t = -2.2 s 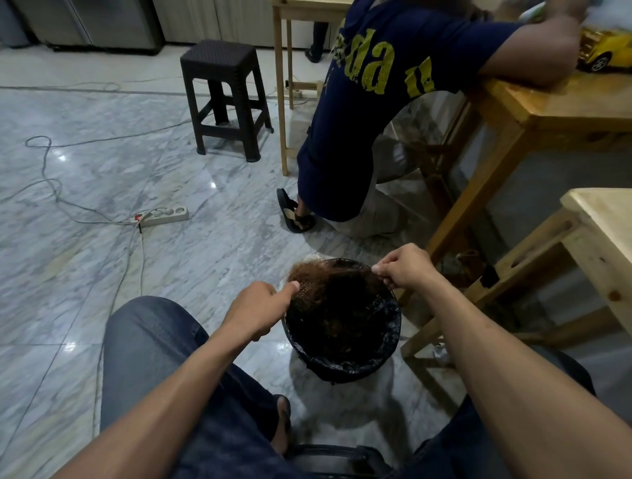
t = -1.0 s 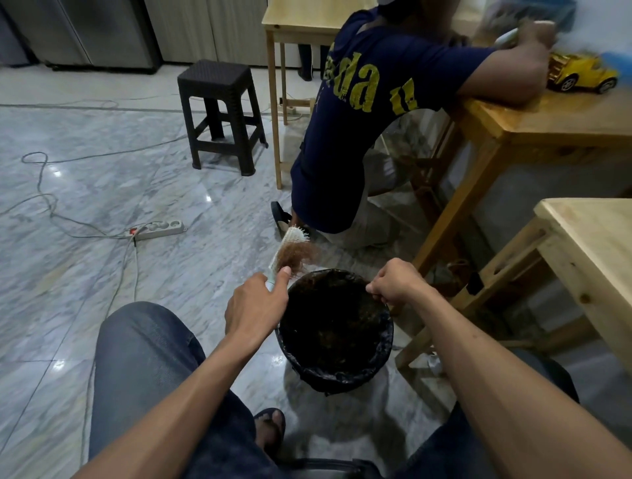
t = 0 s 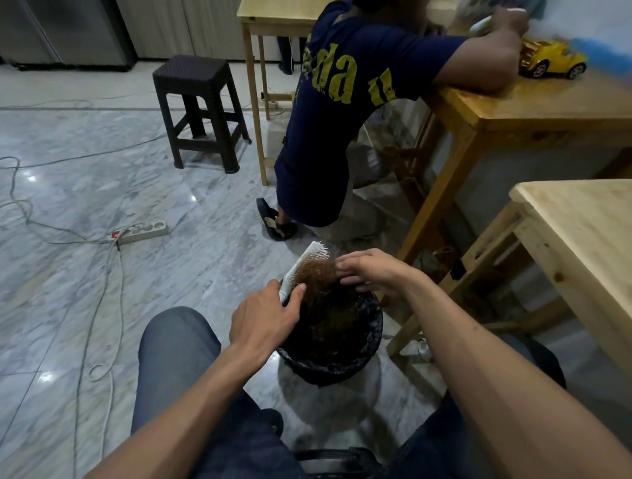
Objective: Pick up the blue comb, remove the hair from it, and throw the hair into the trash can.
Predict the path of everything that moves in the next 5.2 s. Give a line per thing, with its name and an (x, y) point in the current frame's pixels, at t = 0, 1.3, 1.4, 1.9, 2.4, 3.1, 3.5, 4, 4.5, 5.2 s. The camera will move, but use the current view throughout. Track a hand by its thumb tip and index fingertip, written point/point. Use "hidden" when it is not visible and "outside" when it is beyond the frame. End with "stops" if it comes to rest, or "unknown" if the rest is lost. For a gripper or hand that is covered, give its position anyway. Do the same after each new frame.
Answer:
light blue comb: (293, 275) (281, 280) (271, 282) (264, 273) (295, 275) (289, 259) (279, 261) (295, 264) (269, 240) (293, 258)
clump of brown hair: (315, 277) (311, 284) (308, 284) (302, 279) (320, 291) (322, 278) (324, 289) (324, 286) (336, 290) (329, 302)
left hand: (302, 282)/(279, 303) (284, 286)/(260, 309) (275, 289)/(252, 311) (271, 277)/(249, 300) (299, 284)/(275, 305) (296, 265)/(272, 287) (285, 267)/(262, 291) (301, 271)/(276, 293) (275, 246)/(253, 275) (284, 281)/(274, 290)
right hand: (336, 269)/(331, 264) (350, 273)/(352, 282) (368, 271)/(370, 282) (385, 271)/(389, 282) (331, 282)/(332, 274) (340, 268)/(339, 262) (356, 277)/(359, 287) (328, 286)/(331, 272) (366, 294)/(367, 299) (345, 280)/(347, 283)

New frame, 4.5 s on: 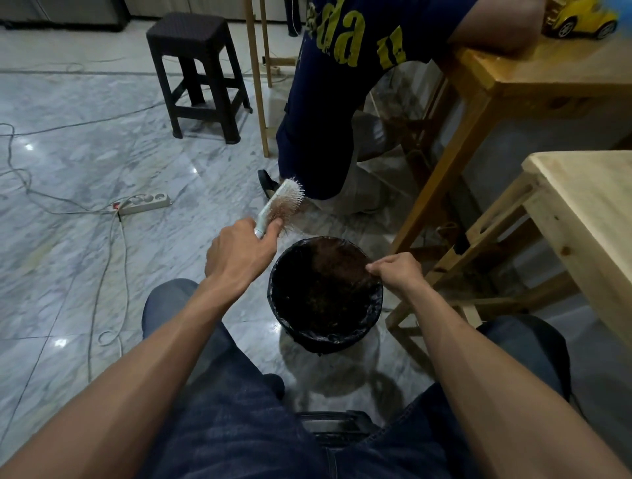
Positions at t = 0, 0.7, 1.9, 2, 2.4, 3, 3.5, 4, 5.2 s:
light blue comb: (271, 210) (295, 230) (274, 215) (271, 209) (293, 234) (293, 231) (286, 224) (304, 240) (300, 231)
clump of brown hair: (338, 263) (330, 274) (327, 297) stops
left hand: (277, 217)/(254, 245) (286, 253)/(276, 261) (270, 239)/(258, 235) (269, 235)/(255, 230) (286, 254)/(277, 258) (284, 252)/(277, 253) (278, 244)/(270, 246) (295, 255)/(287, 254) (291, 247)/(285, 249)
right hand: (367, 267)/(368, 272) (347, 253)/(349, 256) (351, 261)/(353, 270) (364, 268)/(365, 273) (325, 232)/(330, 228) (343, 256)/(346, 246) (363, 271)/(362, 274) (333, 241)/(334, 251) (338, 251)/(338, 244)

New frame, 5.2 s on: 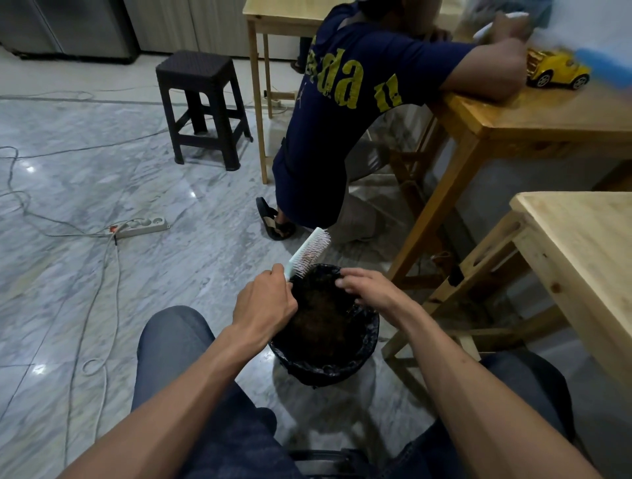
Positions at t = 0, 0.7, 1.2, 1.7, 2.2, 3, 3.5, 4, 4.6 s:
light blue comb: (297, 262) (298, 262) (314, 263) (308, 251) (316, 256) (309, 256) (302, 247) (310, 245) (290, 221)
left hand: (288, 277)/(282, 279) (288, 279)/(280, 278) (306, 279)/(298, 276) (298, 268)/(289, 271) (301, 288)/(307, 258) (286, 274)/(295, 261) (276, 265)/(285, 254) (280, 261)/(293, 249) (260, 243)/(273, 230)
right hand: (335, 282)/(335, 274) (355, 282)/(354, 285) (325, 261)/(331, 275) (361, 288)/(355, 277) (323, 271)/(320, 262) (323, 262)/(327, 256) (361, 258)/(358, 264) (334, 234)/(336, 246) (356, 278)/(354, 283)

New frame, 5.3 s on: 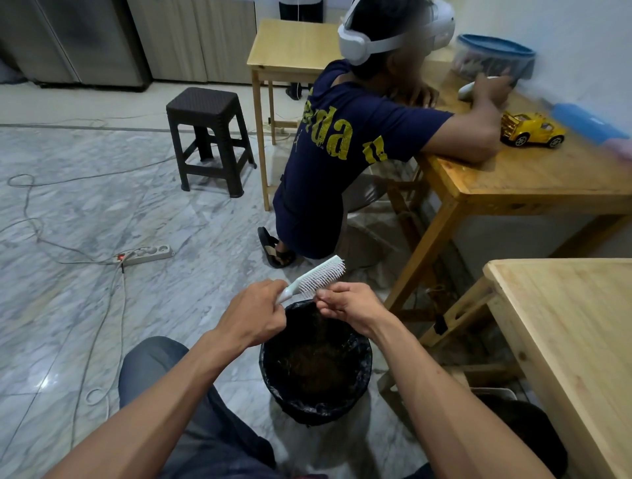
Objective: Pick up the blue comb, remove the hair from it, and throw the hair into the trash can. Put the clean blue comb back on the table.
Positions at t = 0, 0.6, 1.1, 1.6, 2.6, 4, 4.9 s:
light blue comb: (301, 284) (292, 278) (299, 291) (298, 279) (300, 276) outside outside
left hand: (276, 303)/(285, 296) (269, 295)/(278, 287) (279, 299)/(288, 289) (276, 295)/(284, 283) (285, 295)/(287, 283) outside outside
right hand: (317, 295)/(315, 296) (333, 330)/(340, 298) (333, 297)/(330, 295) (313, 295)/(319, 283) (322, 263)/(330, 260) outside outside

